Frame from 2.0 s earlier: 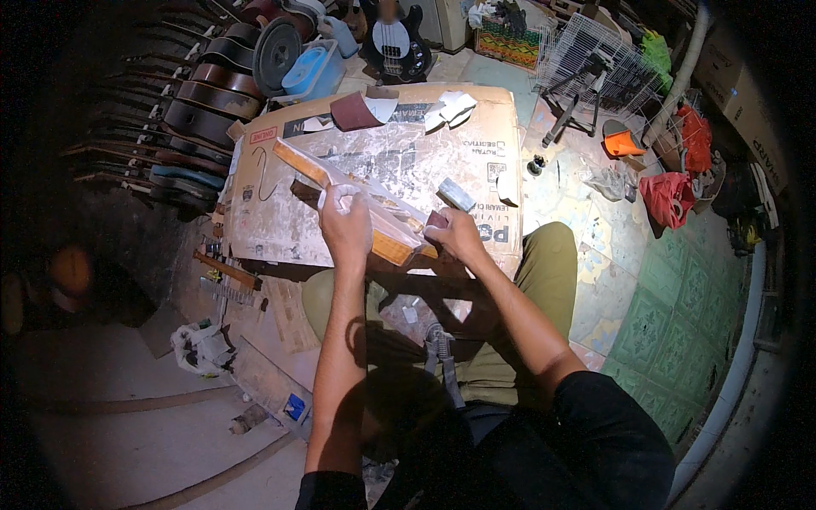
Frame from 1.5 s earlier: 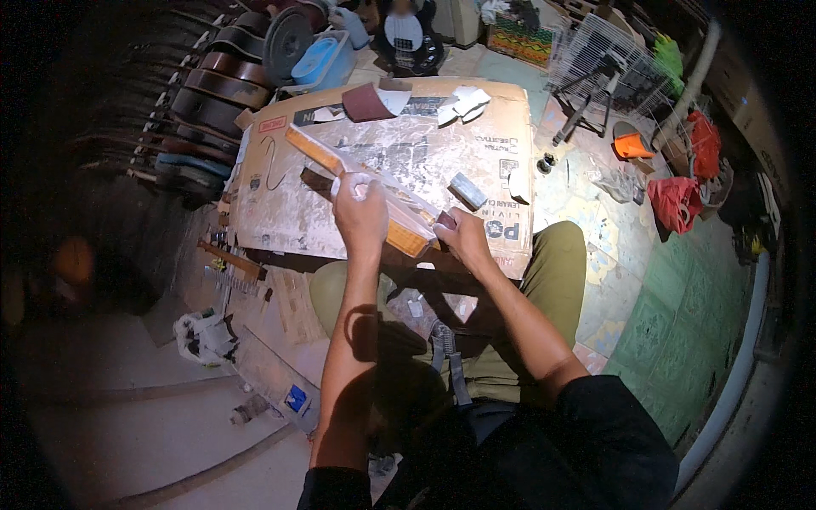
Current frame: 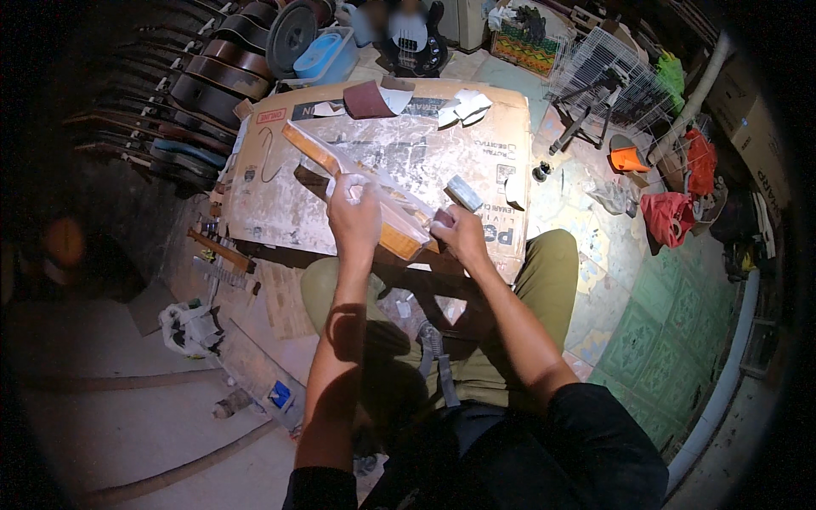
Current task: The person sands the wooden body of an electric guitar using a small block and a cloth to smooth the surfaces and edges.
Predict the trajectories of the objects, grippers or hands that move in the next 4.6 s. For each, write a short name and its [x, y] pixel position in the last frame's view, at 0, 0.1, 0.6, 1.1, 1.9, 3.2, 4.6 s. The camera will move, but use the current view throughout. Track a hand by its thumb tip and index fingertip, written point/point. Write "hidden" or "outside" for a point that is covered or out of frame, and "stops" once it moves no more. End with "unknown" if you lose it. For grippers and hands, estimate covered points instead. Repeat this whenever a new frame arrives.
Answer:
wooden electric guitar body: [380, 204] [382, 202] [384, 201] [385, 201] [391, 196] [394, 193] [383, 199]
small maroon sandpaper block: [442, 219] [471, 208] [453, 222] [448, 223] [447, 215] [450, 222] [430, 266]
left hand: [367, 185]/[362, 181] [366, 185]/[362, 181] [367, 183]/[362, 180] [371, 178]/[365, 175] [376, 170]/[370, 167] [382, 162]/[376, 162] [363, 173]/[360, 170]
right hand: [434, 226]/[445, 225] [452, 214]/[461, 216] [442, 223]/[449, 223] [439, 226]/[447, 223] [440, 221]/[452, 220] [447, 229]/[458, 226] [436, 274]/[436, 263]

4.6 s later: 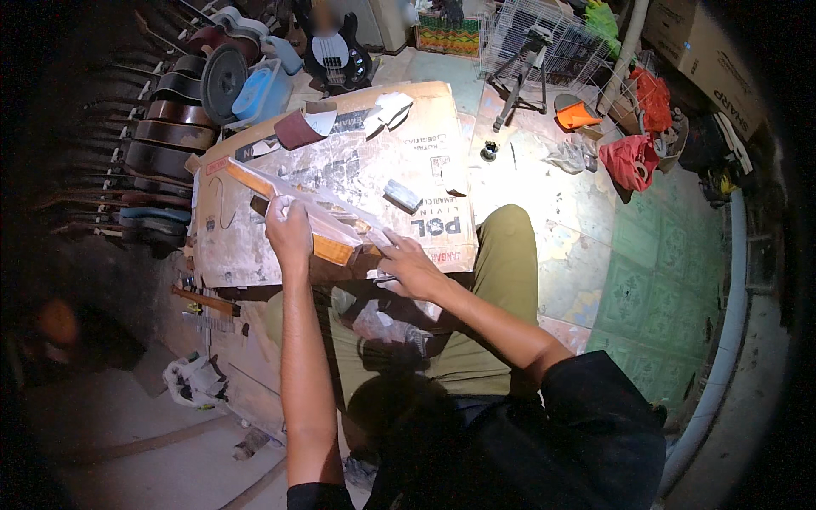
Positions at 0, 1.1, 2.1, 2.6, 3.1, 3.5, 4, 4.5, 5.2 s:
wooden electric guitar body: [321, 222] [328, 251] [359, 236] [357, 241] [315, 241] [327, 226] [336, 222] [333, 226] [330, 228]
small maroon sandpaper block: [384, 273] [450, 232] [449, 239] [426, 256] [385, 294] [412, 250] [406, 253] stops
left hand: [296, 203]/[295, 200] [325, 272]/[314, 266] [357, 259]/[334, 283] [337, 259]/[339, 266] [292, 223]/[280, 230] [293, 191]/[274, 199] [295, 174]/[271, 181] [292, 174]/[268, 184] [287, 177]/[268, 184]
right hand: [392, 280]/[388, 269] [437, 233]/[443, 230] [439, 240]/[443, 236] [419, 254]/[416, 254] [383, 284]/[375, 284] [402, 253]/[405, 254] [395, 253]/[403, 251] [390, 250]/[407, 253] [385, 250]/[404, 254]

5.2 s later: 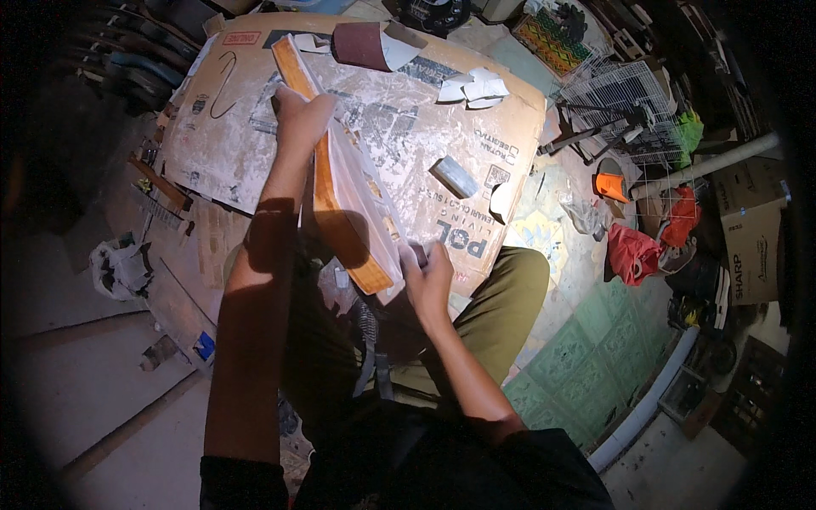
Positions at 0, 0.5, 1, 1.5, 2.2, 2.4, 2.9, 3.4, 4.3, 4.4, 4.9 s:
left hand: [329, 97]/[297, 91] [318, 103]/[291, 99] [313, 107]/[292, 103] [320, 103]/[293, 100] [320, 105]/[292, 99] [321, 101]/[294, 97] [325, 97]/[295, 96] [319, 101]/[293, 96] [325, 102]/[298, 100] [322, 101]/[296, 99] [318, 102]/[294, 99]
right hand: [402, 241]/[419, 256] [403, 258]/[413, 261] [397, 261]/[407, 262] [398, 253]/[411, 256] [403, 263]/[412, 263] [400, 252]/[412, 255] [404, 253]/[418, 258] [400, 266]/[411, 263] [403, 263]/[419, 267] [402, 260]/[418, 265] [398, 252]/[412, 255]

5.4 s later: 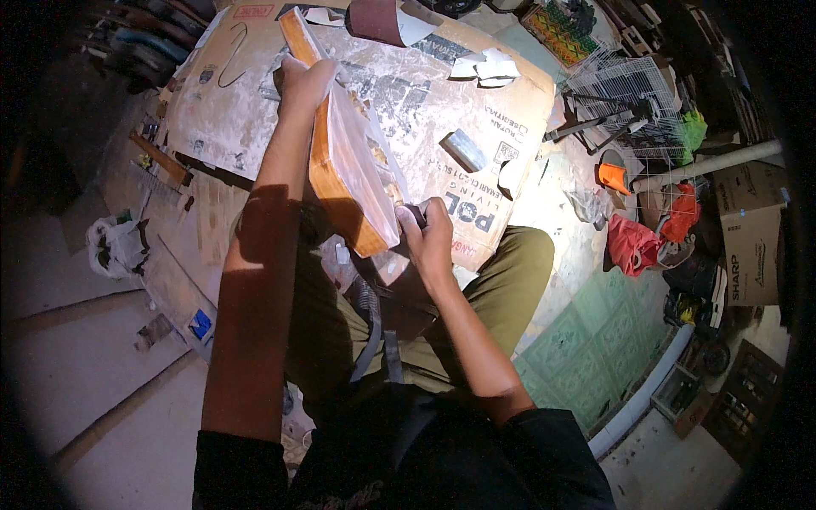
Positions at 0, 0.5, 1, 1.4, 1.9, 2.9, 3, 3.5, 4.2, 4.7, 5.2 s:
small maroon sandpaper block: [416, 215] [417, 235] [422, 230] [395, 270] [430, 248] [410, 236] [408, 235] [424, 209] [407, 198] [407, 205] [405, 206]
left hand: [337, 72]/[308, 68] [321, 70]/[298, 69] [337, 67]/[309, 67] [328, 63]/[299, 64] stops
right hand: [406, 219]/[421, 222] [403, 229]/[418, 233] [411, 225]/[428, 233] [394, 278]/[405, 269] [425, 251]/[433, 239] [398, 258]/[402, 246] [401, 261]/[407, 251] [409, 206]/[417, 210] [399, 201]/[411, 199] [399, 206]/[413, 205] [399, 207]/[413, 206]

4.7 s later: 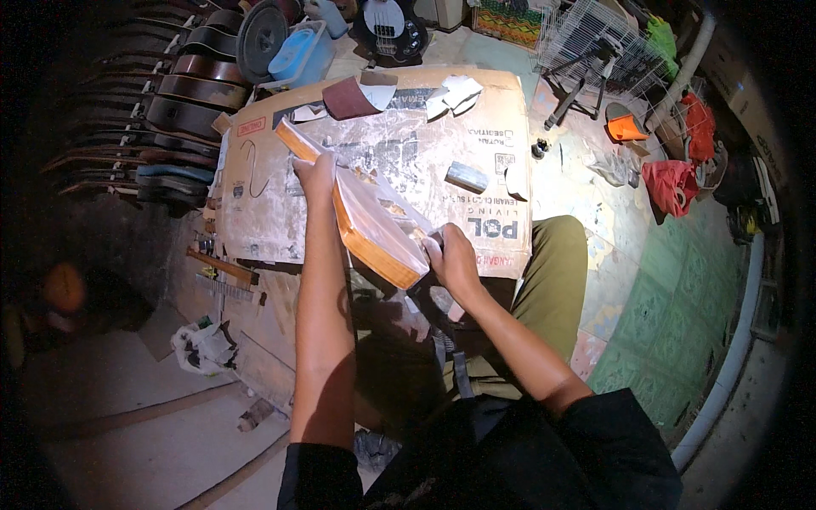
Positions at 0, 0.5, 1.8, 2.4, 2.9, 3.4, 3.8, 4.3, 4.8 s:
small maroon sandpaper block: [436, 240] [435, 242] [429, 237] [454, 209] [439, 244] [450, 237] [442, 236] [444, 214] [446, 288]
right hand: [429, 243]/[441, 239] [429, 244]/[441, 239] [423, 242]/[436, 238] [442, 207]/[451, 211] [428, 242]/[440, 242] [438, 236]/[445, 235] [431, 233]/[445, 234] [433, 217]/[443, 216] [449, 300]/[451, 282]

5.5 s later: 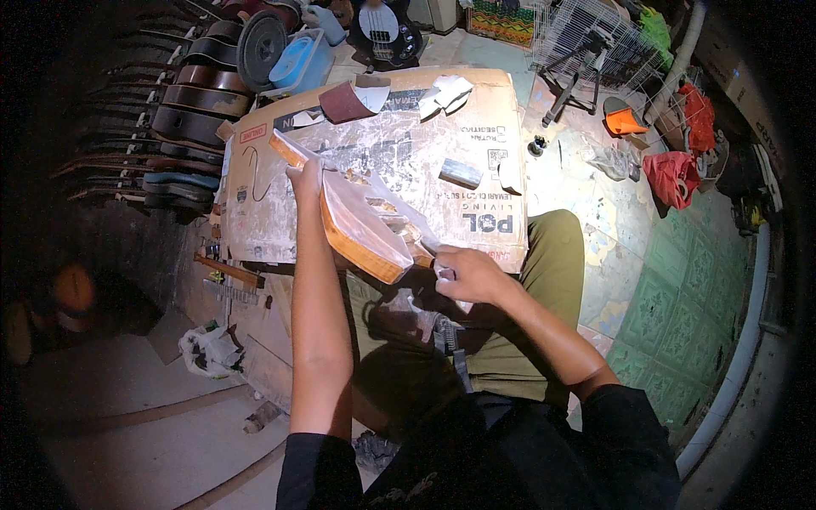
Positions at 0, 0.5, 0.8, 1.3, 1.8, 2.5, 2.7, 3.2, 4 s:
small maroon sandpaper block: [445, 272] [440, 279] [453, 262] [453, 230] [425, 236] [439, 230] stops
left hand: [314, 161]/[302, 164] [325, 152]/[309, 157] [326, 149]/[307, 155] [323, 149]/[304, 155] [311, 153]/[293, 161] [325, 151]/[305, 158] stops
right hand: [442, 285]/[448, 273] [441, 292]/[442, 276] [460, 270]/[462, 264] [442, 234]/[450, 230] [421, 240]/[431, 232] [430, 237]/[441, 237] stops

